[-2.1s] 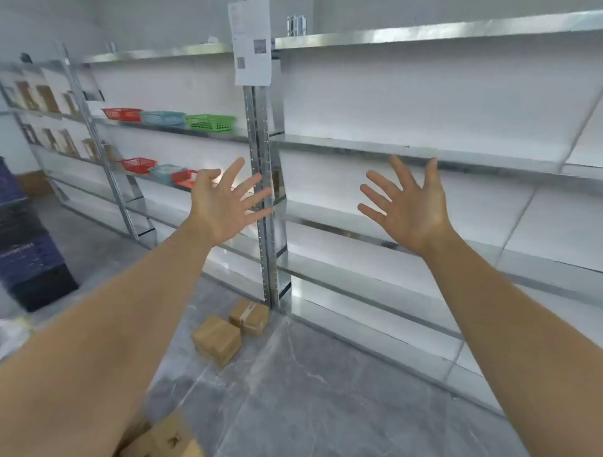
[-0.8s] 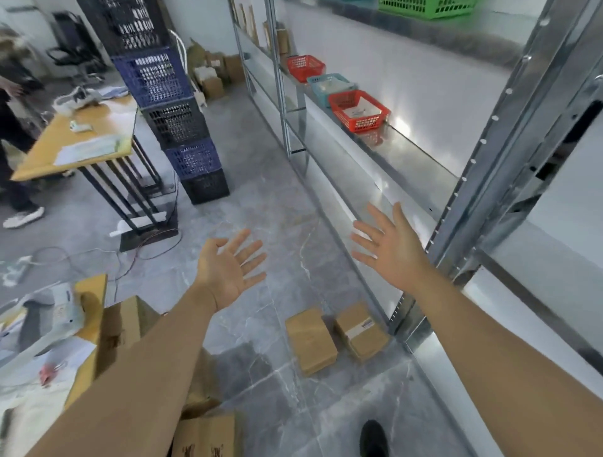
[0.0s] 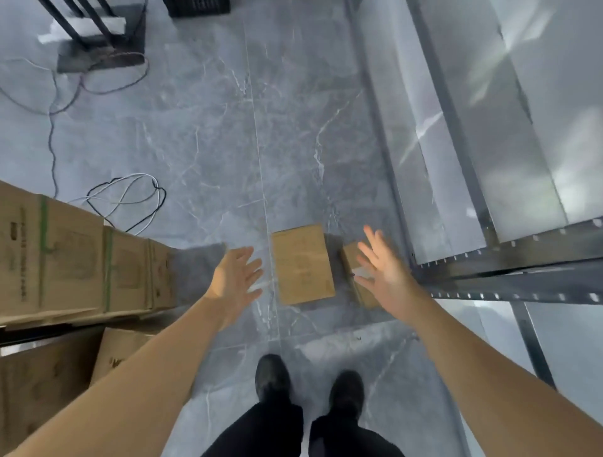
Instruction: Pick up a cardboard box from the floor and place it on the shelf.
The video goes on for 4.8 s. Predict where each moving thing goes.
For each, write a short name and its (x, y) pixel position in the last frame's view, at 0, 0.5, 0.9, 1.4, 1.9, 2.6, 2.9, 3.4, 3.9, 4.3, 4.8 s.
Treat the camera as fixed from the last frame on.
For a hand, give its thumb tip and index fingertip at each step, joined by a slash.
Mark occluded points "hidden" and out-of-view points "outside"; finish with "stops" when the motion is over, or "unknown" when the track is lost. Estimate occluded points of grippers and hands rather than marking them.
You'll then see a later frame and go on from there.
cardboard box labeled 7786: (302, 264) (302, 264) (302, 267) (299, 260) (334, 106) hidden hidden hidden hidden hidden hidden
left hand: (243, 249)/(251, 247) (263, 260)/(265, 265) (273, 263)/(277, 272) (269, 276)/(284, 279) (172, 164)/(226, 144) unknown
right hand: (375, 230)/(366, 226) (341, 258)/(339, 262) (331, 261)/(333, 271) (337, 263)/(335, 258) (557, 84)/(566, 40) unknown

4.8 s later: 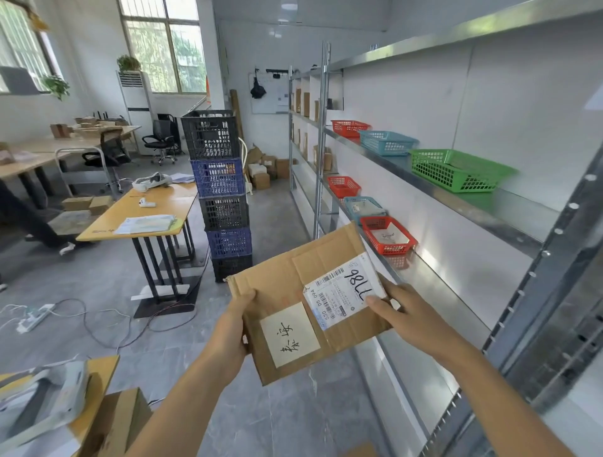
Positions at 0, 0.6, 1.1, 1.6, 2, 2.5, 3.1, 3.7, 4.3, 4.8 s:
cardboard box labeled 7786: (311, 302) (352, 295) (354, 264) (442, 270) outside hidden hidden hidden hidden hidden
left hand: (254, 292)/(261, 296) (285, 266)/(285, 250) (308, 253)/(334, 264) (363, 266)/(377, 255) (486, 320)/(519, 316) unknown
right hand: (368, 294)/(359, 274) (410, 285)/(415, 275) (388, 292)/(387, 263) (481, 295)/(481, 272) outside unknown

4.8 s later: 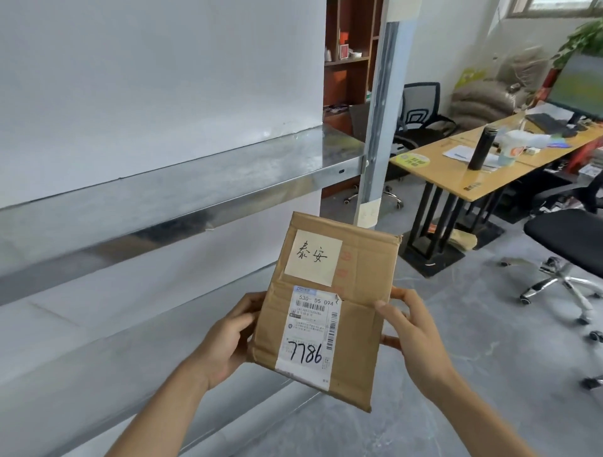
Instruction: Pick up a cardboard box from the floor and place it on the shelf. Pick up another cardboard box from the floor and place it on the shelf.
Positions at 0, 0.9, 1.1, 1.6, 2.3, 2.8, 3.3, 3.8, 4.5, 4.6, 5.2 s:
cardboard box labeled 7786: (325, 309) (283, 266) (284, 265) (290, 258) (293, 279) hidden hidden hidden hidden hidden hidden
left hand: (258, 313)/(278, 301) (246, 260)/(248, 266) (256, 272)/(244, 266) (250, 255)/(254, 261) outside unknown
right hand: (380, 302)/(377, 293) (327, 257)/(339, 250) (321, 261)/(330, 243) (318, 263)/(322, 253) (225, 269)/(194, 271) outside unknown

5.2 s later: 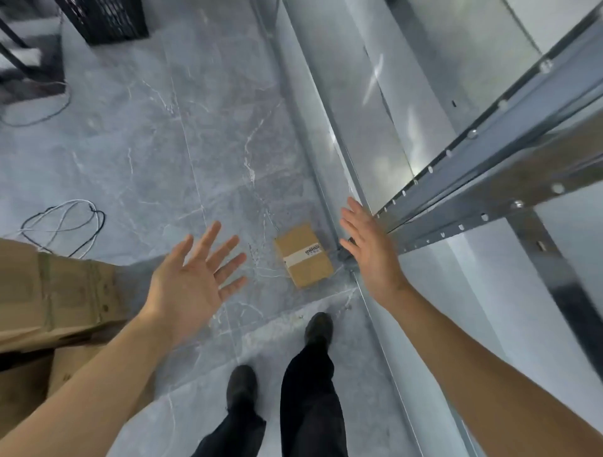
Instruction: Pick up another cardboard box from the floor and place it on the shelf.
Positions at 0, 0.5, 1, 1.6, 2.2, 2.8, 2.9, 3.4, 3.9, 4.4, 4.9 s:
cardboard box with white and purple tape: (303, 255) (303, 255) (304, 254) (267, 211) outside hidden hidden hidden hidden hidden hidden
left hand: (194, 233)/(221, 222) (265, 243)/(267, 242) (286, 253)/(283, 260) (233, 219)/(240, 215) outside unknown
right hand: (357, 211)/(350, 198) (330, 238)/(330, 235) (322, 246)/(327, 244) (290, 221)/(296, 203) (45, 69)/outside unknown

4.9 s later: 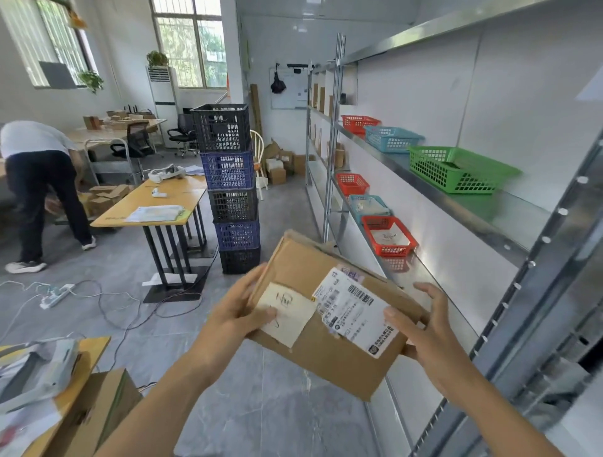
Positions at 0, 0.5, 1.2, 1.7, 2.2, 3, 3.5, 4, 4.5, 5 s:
cardboard box with white and purple tape: (332, 316) (368, 299) outside hidden hidden hidden hidden hidden hidden hidden
left hand: (278, 311)/(268, 263) (338, 335)/(325, 275) outside/(486, 379) unknown
right hand: (383, 314)/(400, 286) (404, 343)/(404, 321) outside unknown

